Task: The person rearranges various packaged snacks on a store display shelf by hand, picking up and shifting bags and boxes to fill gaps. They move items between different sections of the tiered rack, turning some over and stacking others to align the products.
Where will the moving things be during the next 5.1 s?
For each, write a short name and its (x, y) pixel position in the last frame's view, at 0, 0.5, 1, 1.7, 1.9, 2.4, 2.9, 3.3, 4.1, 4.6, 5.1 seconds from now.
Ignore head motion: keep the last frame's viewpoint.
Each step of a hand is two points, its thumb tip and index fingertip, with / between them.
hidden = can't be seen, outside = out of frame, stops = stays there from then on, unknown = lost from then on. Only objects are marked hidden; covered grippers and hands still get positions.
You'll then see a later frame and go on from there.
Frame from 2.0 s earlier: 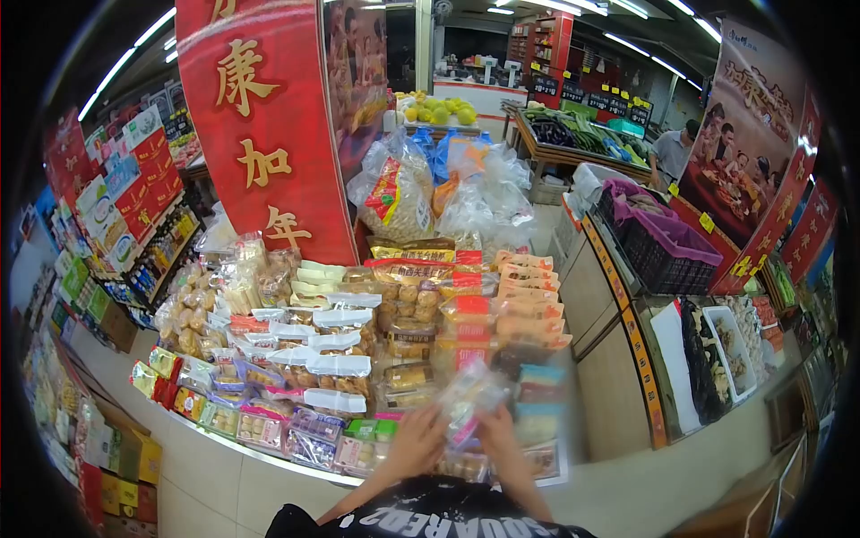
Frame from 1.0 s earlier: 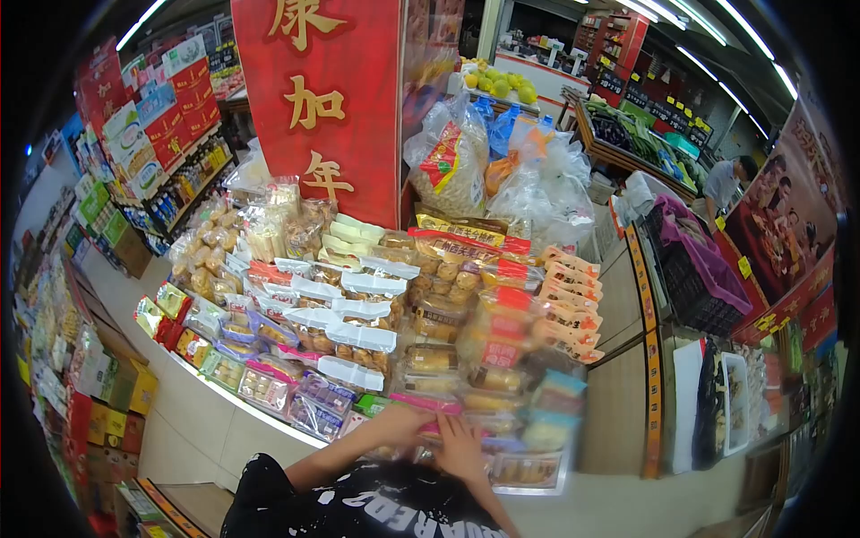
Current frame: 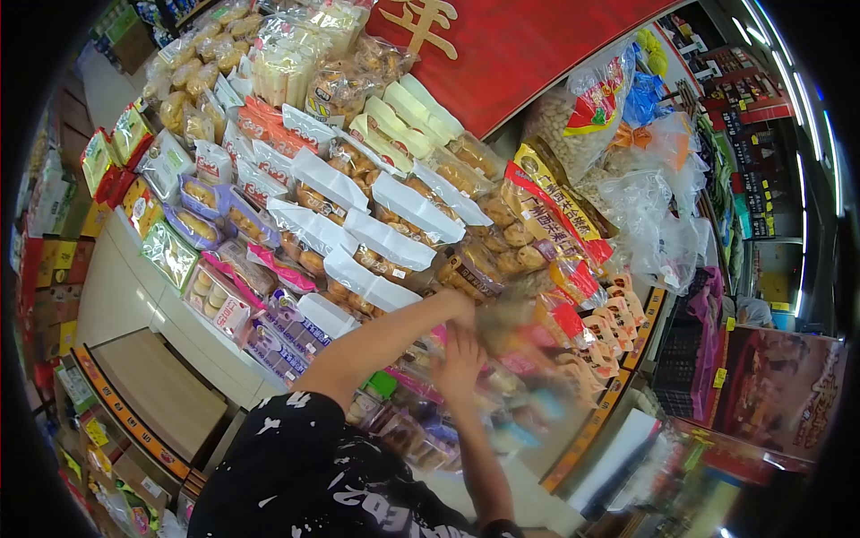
clear pastry bag with pink top: (427, 374) (422, 371) (421, 367) (422, 369) (417, 380) (417, 380) (417, 380) (417, 380) (417, 380) (417, 380) (408, 380)
clear cake pack with white and black label: (494, 320) (492, 322) (495, 314) (505, 305) (494, 270) (464, 297) (486, 458) (501, 495) (494, 402) (475, 338) (467, 408)
left hand: (469, 326)/(467, 306) (444, 325)/(452, 310) (460, 311)/(459, 298) (468, 322)/(460, 302) (466, 331)/(464, 301) (432, 386)/(445, 367) (445, 415)/(458, 378) (466, 480)/(474, 440) (462, 325)/(478, 307) (470, 304)/(483, 286) (410, 386)/(415, 377)
right hand: (437, 354)/(452, 325) (442, 382)/(445, 351) (437, 354)/(453, 320) (452, 354)/(469, 335) (481, 320)/(498, 306) (465, 296)/(488, 273) (487, 447)/(490, 404) (470, 474)/(470, 452) (472, 411)/(501, 401) (446, 337)/(465, 318) (418, 395)/(426, 380)

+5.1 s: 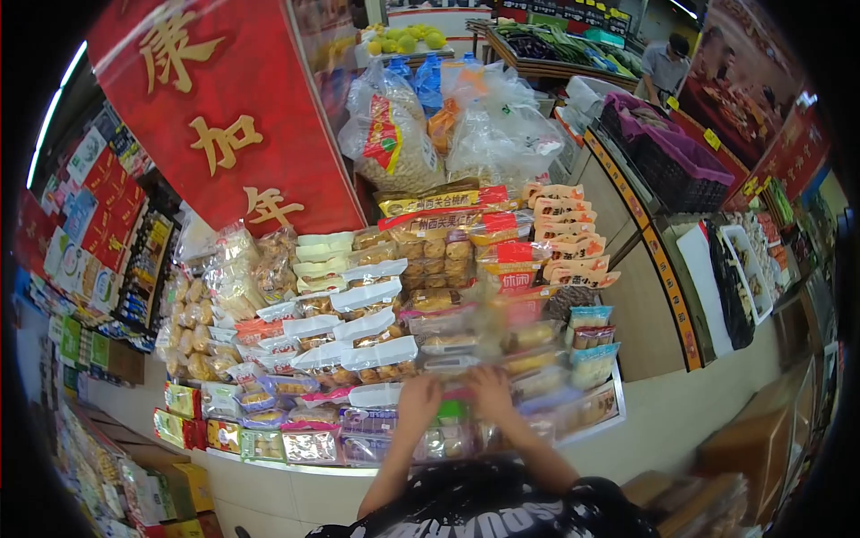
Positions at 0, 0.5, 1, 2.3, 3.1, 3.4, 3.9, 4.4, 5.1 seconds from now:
clear pastry bag with pink top: (454, 390) (478, 356) (451, 342) hidden hidden hidden (468, 387) stops
left hand: (435, 384)/(435, 376) (459, 376)/(458, 364) (456, 392)/(457, 378) (449, 391)/(447, 375) (446, 384)/(443, 370) (453, 391)/(448, 370) (457, 388)/(445, 381) (459, 374)/(452, 375) (408, 471)/(392, 462)
right hand: (472, 394)/(463, 379) (504, 368)/(508, 353) (466, 351)/(460, 340) (488, 348)/(491, 332) (468, 363)/(467, 353) (481, 360)/(482, 347) (586, 415)/(587, 413) (623, 426)/(617, 427) (600, 415)/(594, 412)

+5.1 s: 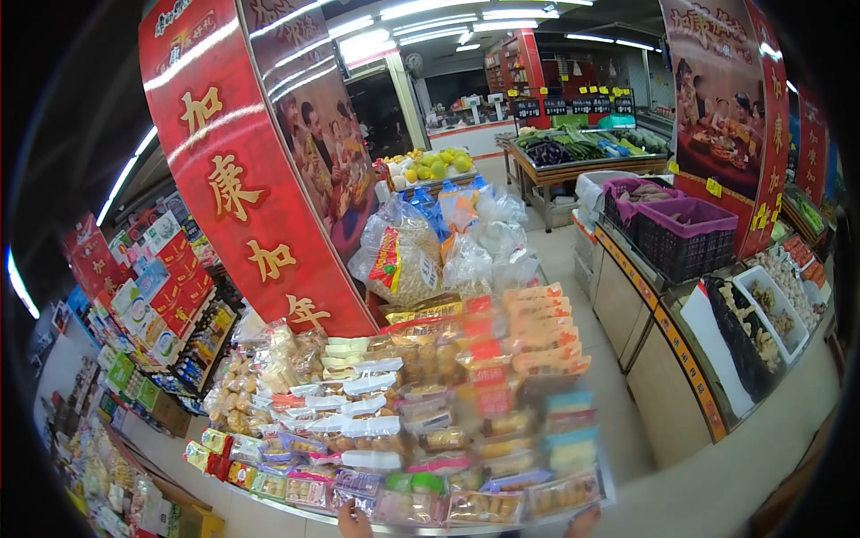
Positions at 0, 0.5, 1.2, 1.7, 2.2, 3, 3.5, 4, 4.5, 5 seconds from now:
left hand: (362, 509)/(354, 501) (343, 526)/(348, 525) (350, 520)/(360, 517) (348, 521)/(360, 519) (348, 519)/(362, 518) (349, 514)/(365, 514) (347, 518)/(365, 518) (340, 525)/(358, 525) (339, 526)/(355, 524) (343, 519)/(358, 519)
right hand: (594, 501)/(590, 499) (588, 505)/(582, 504) (545, 513)/(568, 504) (555, 515)/(572, 513) (547, 524)/(575, 512) (566, 512)/(591, 512) (565, 515)/(585, 511) (578, 505)/(571, 505) (580, 514)/(587, 517) (572, 517)/(586, 521)

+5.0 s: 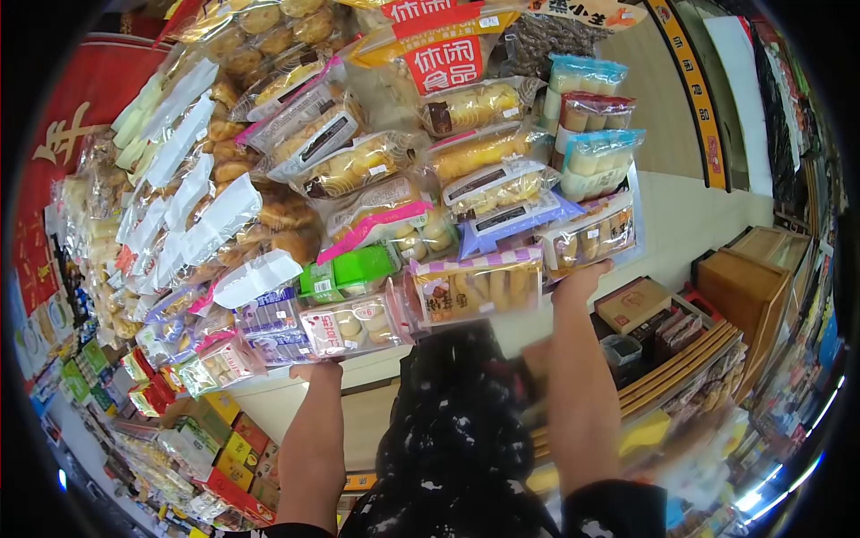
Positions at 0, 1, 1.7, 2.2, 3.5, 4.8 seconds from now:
left hand: (288, 356)/(302, 336) (288, 349)/(299, 332) (294, 358)/(303, 339) (289, 350)/(299, 336) (291, 356)/(304, 340) (309, 330)/(305, 345)
right hand: (583, 255)/(594, 256) (612, 257)/(579, 250) (612, 264)/(576, 257) (611, 262)/(578, 249) (610, 258)/(583, 243) (591, 246)/(594, 244)

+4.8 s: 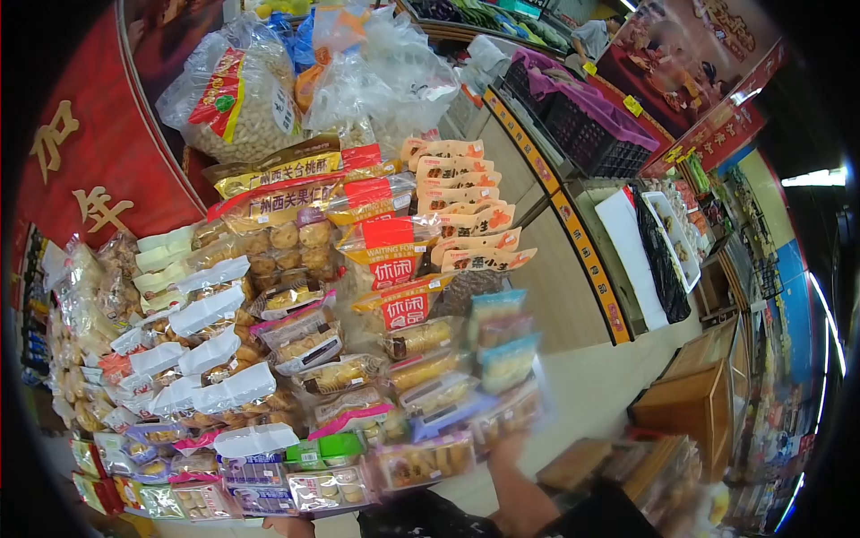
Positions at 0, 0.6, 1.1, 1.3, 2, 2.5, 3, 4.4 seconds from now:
right hand: (514, 427)/(518, 425) (497, 425)/(524, 421) (502, 428)/(525, 429) (500, 426)/(524, 426) (491, 421)/(519, 420) (495, 421)/(522, 421) (485, 428)/(528, 420) (501, 458)/(499, 467)

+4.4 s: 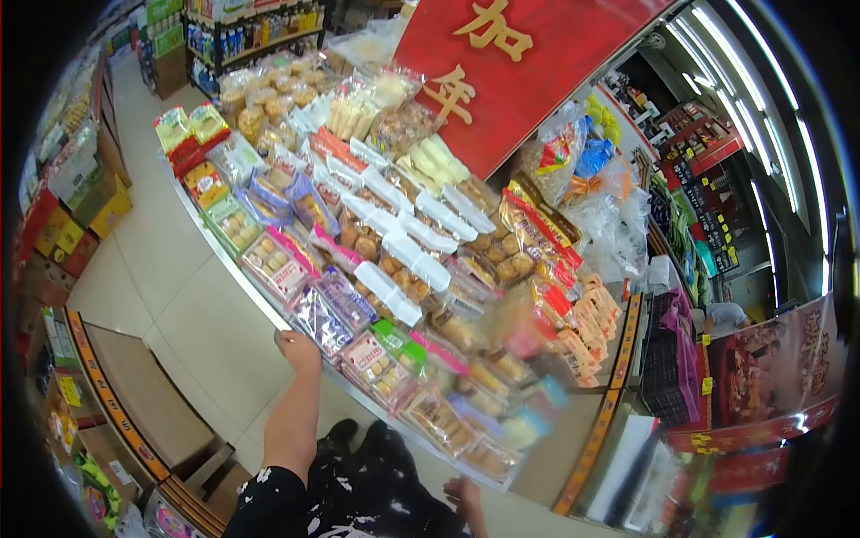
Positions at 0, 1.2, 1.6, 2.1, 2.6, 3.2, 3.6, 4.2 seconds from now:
clear pastry bag with pink top: (441, 350) (442, 336) (513, 366) (465, 304) (451, 334) (434, 359) stops
yellow cake roll in clear wrapper: (489, 378) (489, 378) (489, 378) (489, 378) (489, 378) (489, 378) (489, 380) (509, 401)
left hand: (286, 331)/(285, 333) (417, 307)/(421, 303) (464, 339)/(477, 322) (449, 352)/(457, 345) (459, 356)/(473, 339) (461, 347)/(473, 333) (467, 353)/(486, 336) (481, 391)/(488, 385)
right hand: (462, 474)/(450, 481) (463, 356)/(469, 340) (519, 380)/(536, 373) (497, 330)/(504, 317) (501, 369)/(508, 359) (489, 424)/(491, 416) (486, 399)/(496, 391) (548, 430)/(555, 428)

